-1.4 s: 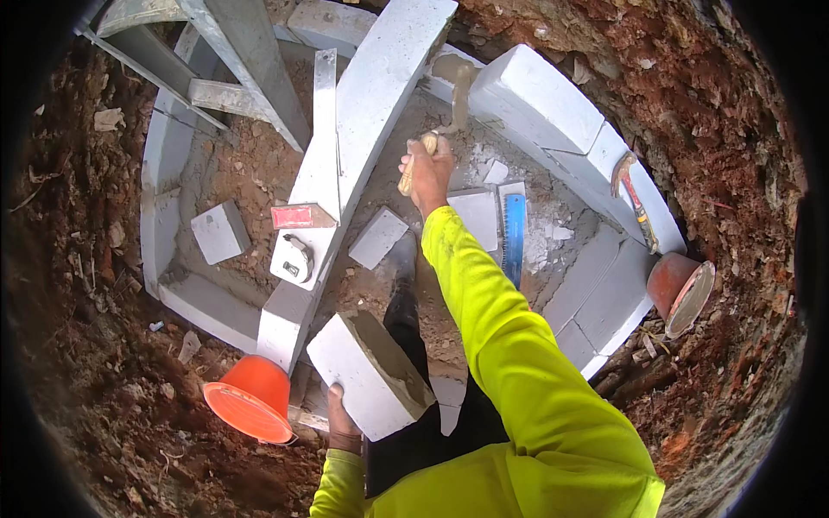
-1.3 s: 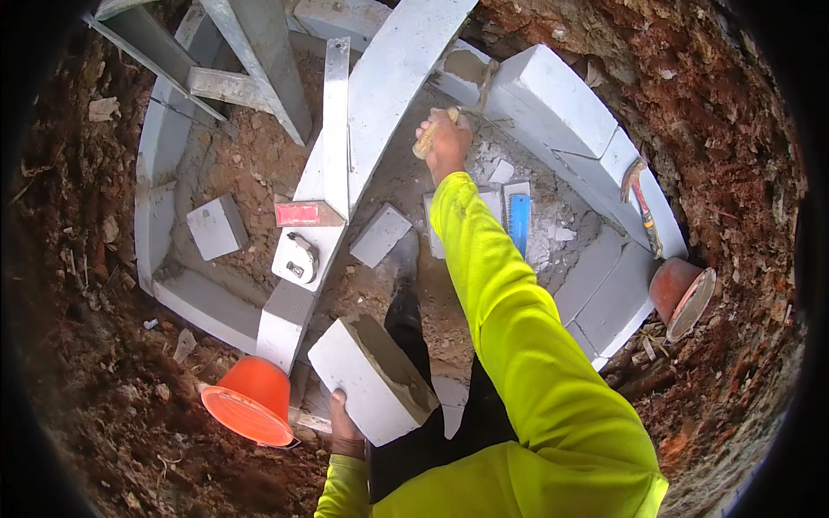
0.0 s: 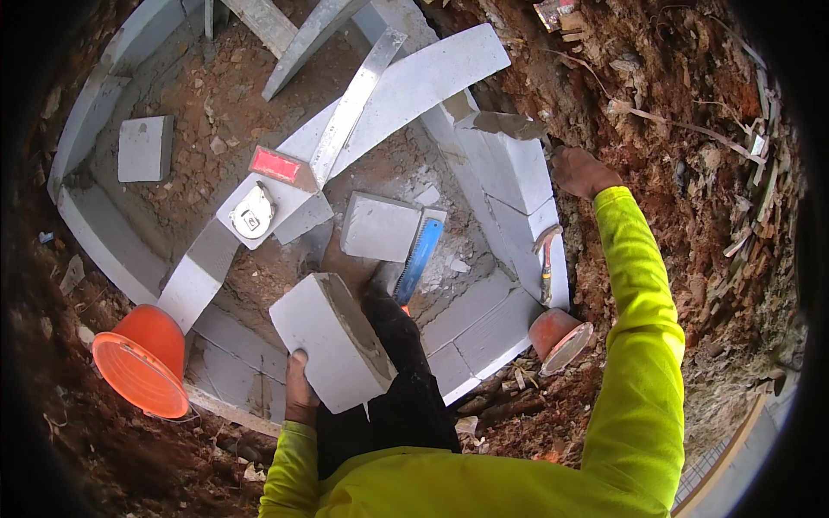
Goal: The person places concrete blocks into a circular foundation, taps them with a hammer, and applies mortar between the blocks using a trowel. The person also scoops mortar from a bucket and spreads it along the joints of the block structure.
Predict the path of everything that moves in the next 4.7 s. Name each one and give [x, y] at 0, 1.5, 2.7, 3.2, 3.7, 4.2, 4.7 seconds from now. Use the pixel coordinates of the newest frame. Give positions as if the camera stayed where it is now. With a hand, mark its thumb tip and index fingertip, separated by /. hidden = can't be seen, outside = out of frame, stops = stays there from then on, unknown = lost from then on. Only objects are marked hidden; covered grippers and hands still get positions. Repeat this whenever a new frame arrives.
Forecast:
white concrete block with mortared edge: [332, 342] [354, 349] [462, 284] [476, 226] [527, 140] [513, 104] [484, 102]
wooden-handled trowel: [514, 128] [466, 132] [549, 357] [551, 373] stops
left hand: [295, 348]/[314, 332] [325, 359]/[335, 343] [436, 282]/[451, 271] [452, 229]/[472, 217] [461, 206]/[457, 201] [316, 317]/[308, 307] [310, 321]/[302, 312]
right hand: [554, 166]/[562, 161] [526, 148]/[507, 147] [537, 378]/[546, 370] [529, 313]/[569, 282] [536, 163]/[611, 131] [525, 122]/[579, 72] [493, 115]/[534, 72]

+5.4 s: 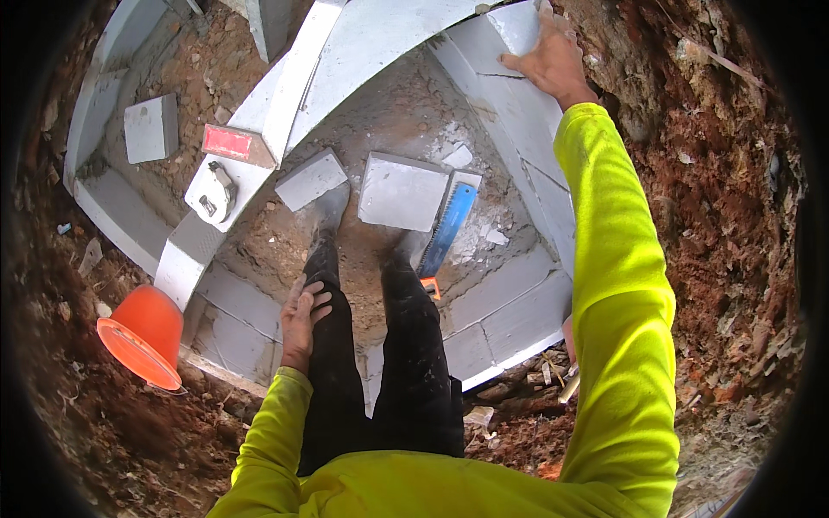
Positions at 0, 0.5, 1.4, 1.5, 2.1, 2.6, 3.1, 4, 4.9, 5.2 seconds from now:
white concrete block with mortared edge: [500, 36] [509, 38] [518, 44] [517, 48] [490, 63] [518, 38] stops
red-handled claw hammer: [588, 247] [588, 247] [588, 247] [588, 247] [588, 247] [588, 247] [588, 247] [588, 247] [498, 295] [490, 317]
long steel nail: hidden hidden hidden hidden hidden hidden hidden hidden [290, 406] [384, 413]
left hand: [306, 290]/[303, 277] [311, 289]/[306, 275] [476, 48]/[510, 18] [474, 50]/[505, 21] [470, 47]/[502, 21] [220, 360]/[214, 358] [152, 301]/[156, 303] [118, 304]/[121, 309] [307, 414]/[298, 399] [383, 420]/[388, 414]
right hand: [508, 59]/[548, 7] [513, 67]/[568, 14] [507, 70]/[559, 31] [507, 69]/[559, 29] [517, 153]/[554, 133] [480, 320]/[480, 314] [494, 310]/[495, 296] [581, 286]/[601, 275] [461, 322]/[458, 318] [458, 346]/[461, 340]

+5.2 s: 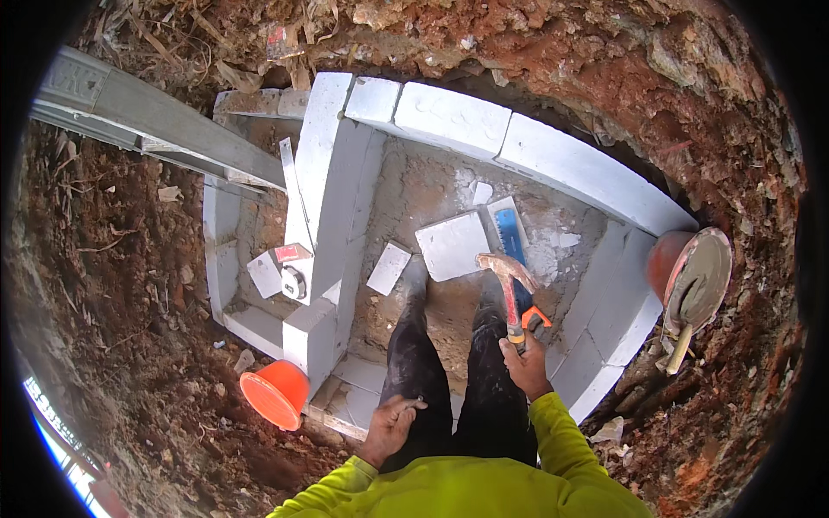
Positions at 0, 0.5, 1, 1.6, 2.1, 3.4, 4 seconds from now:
red-handled claw hammer: [510, 300] [501, 267] [482, 168] [473, 150] [461, 150] [489, 163] [466, 161]
long steel nail: [412, 403] [413, 90] [429, 95] [433, 101] [425, 104] stops
left hand: [413, 410]/[422, 407] [410, 94]/[415, 89] [425, 100]/[429, 93] [420, 103]/[429, 96] [404, 133]/[401, 75] [407, 136]/[412, 78] [411, 137]/[418, 83]
right hand: [502, 342]/[507, 337] [475, 303]/[480, 304] [450, 209]/[457, 205] [448, 187]/[457, 189] [441, 190]/[447, 193] [440, 190]/[445, 194] [429, 188]/[435, 190]

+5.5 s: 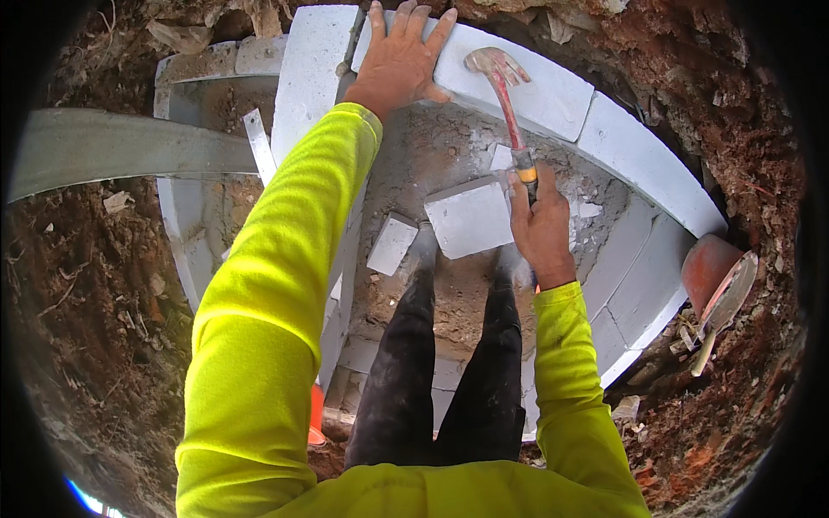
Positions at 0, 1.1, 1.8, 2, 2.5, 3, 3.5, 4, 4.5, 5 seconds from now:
red-handled claw hammer: [512, 123] [511, 104] [525, 166] [515, 258] [591, 303] [615, 333] [581, 347] [607, 275] [600, 194] [548, 129]
long steel nail: hidden hidden hidden hidden hidden hidden hidden hidden [262, 418] [355, 347]
left hand: [440, 75]/[446, 14] [463, 245]/[433, 206] [401, 351]/[374, 334] [410, 385]/[384, 375] [305, 441]/[302, 440] [296, 366]/[298, 363] [278, 386]/[284, 380] [288, 373]/[296, 370] [279, 413]/[281, 410] [370, 341]/[372, 338]
right hand: [514, 185]/[527, 169] [524, 176]/[536, 141] [536, 227]/[541, 204] [538, 299]/[540, 284] [613, 335]/[615, 324] [621, 366]/[629, 352] [583, 384]/[590, 376] [618, 322]/[629, 309] [616, 270]/[620, 254] [586, 218]/[586, 192]

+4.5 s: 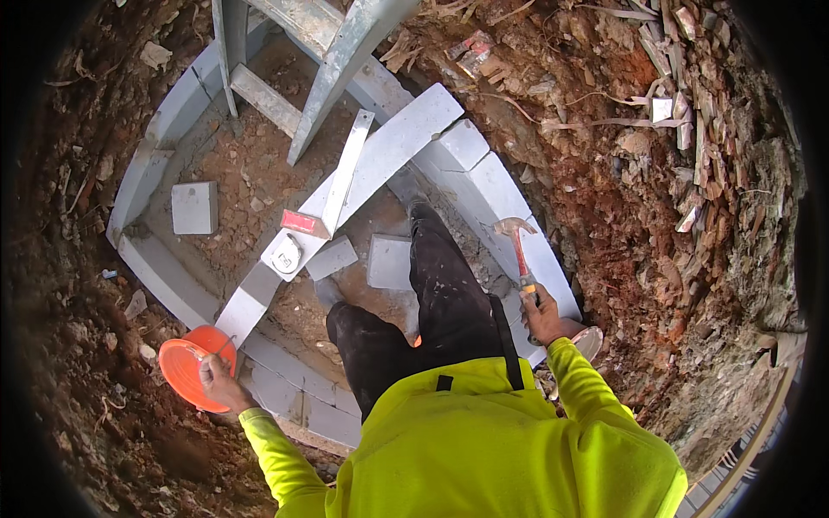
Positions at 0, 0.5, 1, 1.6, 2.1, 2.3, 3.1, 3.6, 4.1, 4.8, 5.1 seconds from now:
red-handled claw hammer: [522, 259] [517, 220] [497, 119] [459, 81] [457, 80] [457, 90] [458, 74] [461, 95] [463, 92] [467, 127] [475, 130]
long steel nail: [198, 356] [362, 298] [428, 102] [431, 101] [431, 104] [434, 106] [435, 108] [435, 108] [435, 108] hidden hidden
left hand: [213, 358]/[216, 355] [362, 302]/[367, 299] [432, 111]/[430, 109] [435, 115]/[430, 110] [436, 117]/[432, 111] [437, 116]/[434, 112] [418, 152]/[401, 110] [414, 144]/[401, 105] [413, 150]/[399, 110] [417, 152]/[401, 110] [422, 156]/[404, 110]
right hand: [522, 294]/[522, 291] [521, 261]/[521, 253] [517, 165]/[518, 145] [490, 124]/[480, 90] [489, 118]/[479, 83] [492, 124]/[479, 93] [490, 114]/[480, 78] [494, 127]/[483, 96] [488, 136]/[479, 101] [500, 163]/[490, 134] [500, 164]/[495, 134]

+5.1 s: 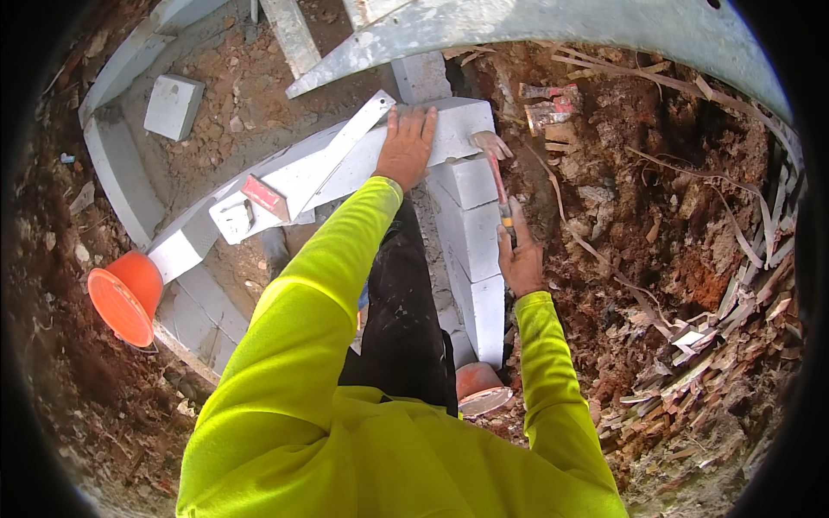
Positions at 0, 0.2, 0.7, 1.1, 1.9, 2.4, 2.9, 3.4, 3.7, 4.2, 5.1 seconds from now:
wooden-handled trowel: hidden hidden hidden hidden [463, 405] [465, 416] [470, 421] [485, 245] [482, 205] [462, 218] [417, 185]
red-handled claw hammer: [499, 185] [471, 224] [174, 351] [129, 317] [135, 327] stops
left hand: [426, 168]/[434, 112] [419, 217]/[410, 173] [200, 337]/[208, 335] [141, 306]/[143, 307] [116, 294]/[102, 285] [222, 352]/[214, 332] [240, 350]/[235, 329] [247, 353]/[240, 329] [240, 353]/[232, 330] [233, 348]/[227, 325] [233, 348]/[228, 326]
right hand: [503, 229]/[517, 198] [470, 273]/[480, 247] [225, 378]/[215, 346] [191, 383]/[189, 353] [452, 412]/[458, 414] [449, 431]/[462, 429] [446, 440]/[458, 437] [457, 290]/[482, 280] [462, 245]/[484, 226] [442, 249]/[467, 237] [396, 225]/[421, 207]

